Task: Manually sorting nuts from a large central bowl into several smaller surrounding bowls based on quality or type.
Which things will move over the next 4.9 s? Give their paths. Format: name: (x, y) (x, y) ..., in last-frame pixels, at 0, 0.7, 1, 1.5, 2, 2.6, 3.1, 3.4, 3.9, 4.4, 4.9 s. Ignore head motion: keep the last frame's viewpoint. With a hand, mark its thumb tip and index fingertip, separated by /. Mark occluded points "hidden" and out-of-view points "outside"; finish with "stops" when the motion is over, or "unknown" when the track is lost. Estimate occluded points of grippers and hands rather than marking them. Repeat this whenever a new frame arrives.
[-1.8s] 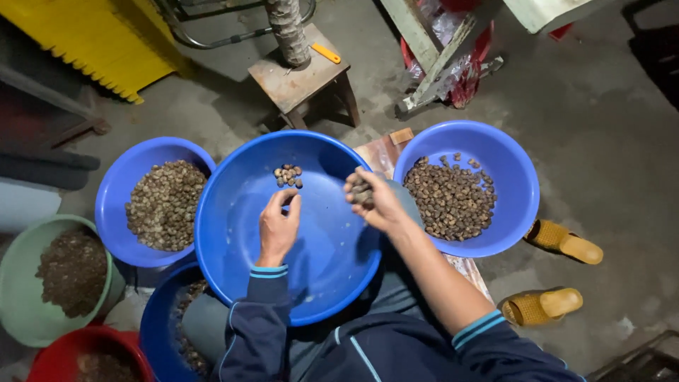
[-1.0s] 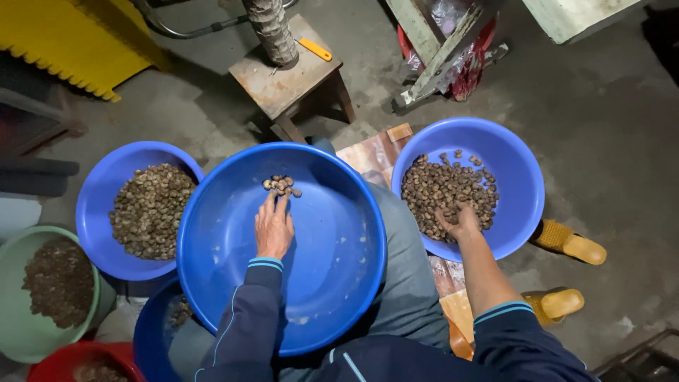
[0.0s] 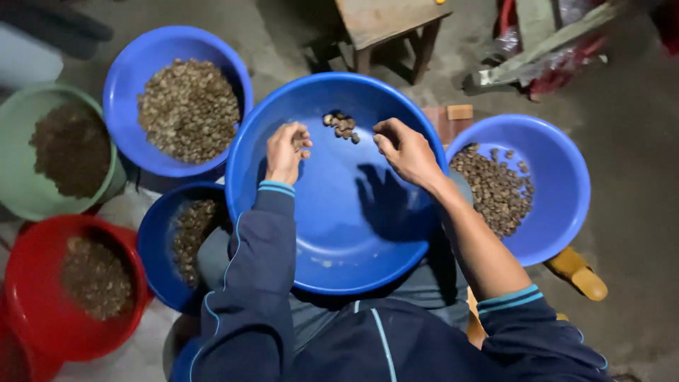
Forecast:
handful of pale nuts: (300, 140) (318, 131) (316, 144) (319, 128) (326, 122) (321, 126) (336, 134) (320, 138) (327, 124) (318, 141) (326, 125)
handful of dark nuts: (345, 127) (345, 127) (342, 126) (361, 135) (347, 125) (355, 136) (353, 129) (354, 122) (354, 131) (356, 134) (359, 138)
left hand: (295, 123)/(302, 129) (322, 134)/(318, 127) (314, 128)/(318, 132) (322, 121)/(324, 120) (333, 123)/(327, 121) (330, 122)/(326, 120) (345, 137)/(334, 136) (319, 118)/(320, 122) (333, 121)/(330, 116) (321, 121)/(321, 125) (337, 125)/(329, 119)
right hand: (378, 140)/(377, 132) (354, 132)/(354, 132) (337, 132)/(346, 124) (361, 125)/(360, 133) (347, 131)/(354, 126) (355, 120)/(356, 123) (355, 130)/(360, 123) (357, 131)/(362, 122) (353, 135)/(356, 132) (353, 134)/(358, 128) (356, 138)/(362, 137)

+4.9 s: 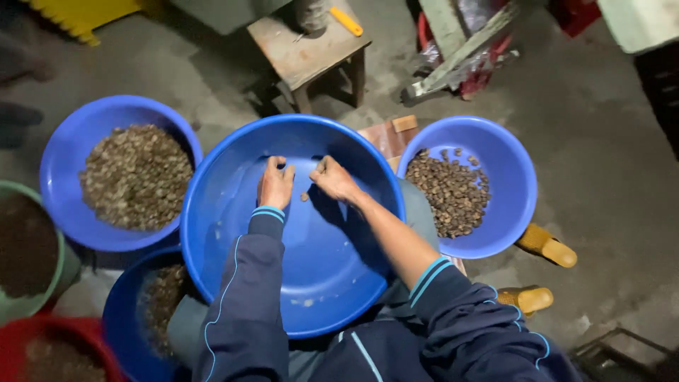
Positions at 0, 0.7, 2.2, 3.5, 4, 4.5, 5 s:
handful of pale nuts: (282, 170) (270, 186) hidden (139, 244) hidden hidden hidden
handful of dark nuts: (317, 174) hidden (402, 194) hidden hidden hidden hidden
left hand: (292, 168)/(284, 163) (283, 184)/(277, 186) (307, 202)/(309, 202) (150, 240)/(117, 232) (95, 262)/(62, 283) (104, 270)/(74, 276) (122, 299)/(125, 290)
right hand: (314, 175)/(320, 174) (298, 193)/(310, 185) (402, 168)/(394, 176) outside unknown

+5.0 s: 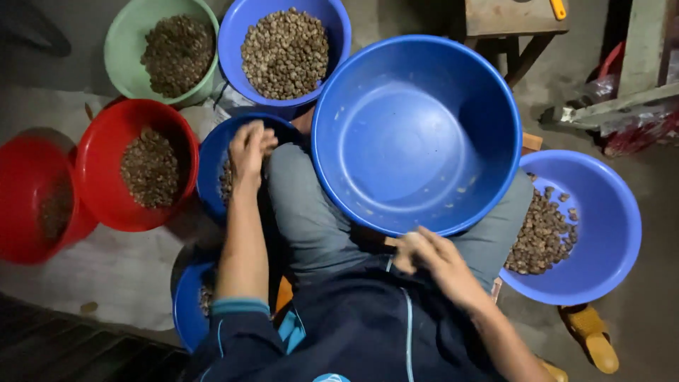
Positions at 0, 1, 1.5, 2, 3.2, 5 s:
large blue plastic basin: (416, 136) (579, 187) (604, 246) (589, 184) (562, 216) (545, 321)
left hand: (259, 130)/(260, 127) (274, 161)/(275, 155) (467, 177)/(457, 163) (512, 189)/(500, 182) (512, 212)/(501, 184) (279, 136)/(288, 139)
right hand: (406, 245)/(392, 249) (576, 299)/(550, 287) (551, 317)/(535, 311) (569, 294)/(523, 266) (627, 309)/(601, 286) (531, 257)/(551, 247)

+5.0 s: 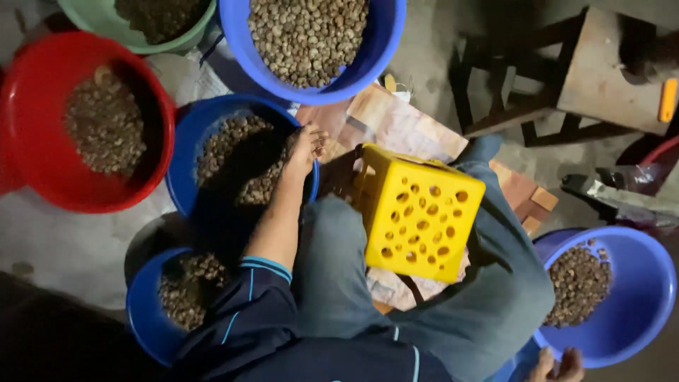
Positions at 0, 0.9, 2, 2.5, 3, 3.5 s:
purple basin of pale nuts: (312, 21) (325, 36) (424, 61) (504, 214) (516, 235) (519, 222)
left hand: (310, 124)/(318, 128) (313, 107)/(308, 115) (354, 175)/(326, 179) (431, 290)/(405, 285) (408, 325)/(394, 341) (439, 279)/(441, 276)
right hand: (550, 351)/(577, 351) (451, 127)/(466, 116) (444, 190)/(446, 194) (487, 307)/(482, 305) (538, 334)/(553, 336) (452, 335)/(462, 330)

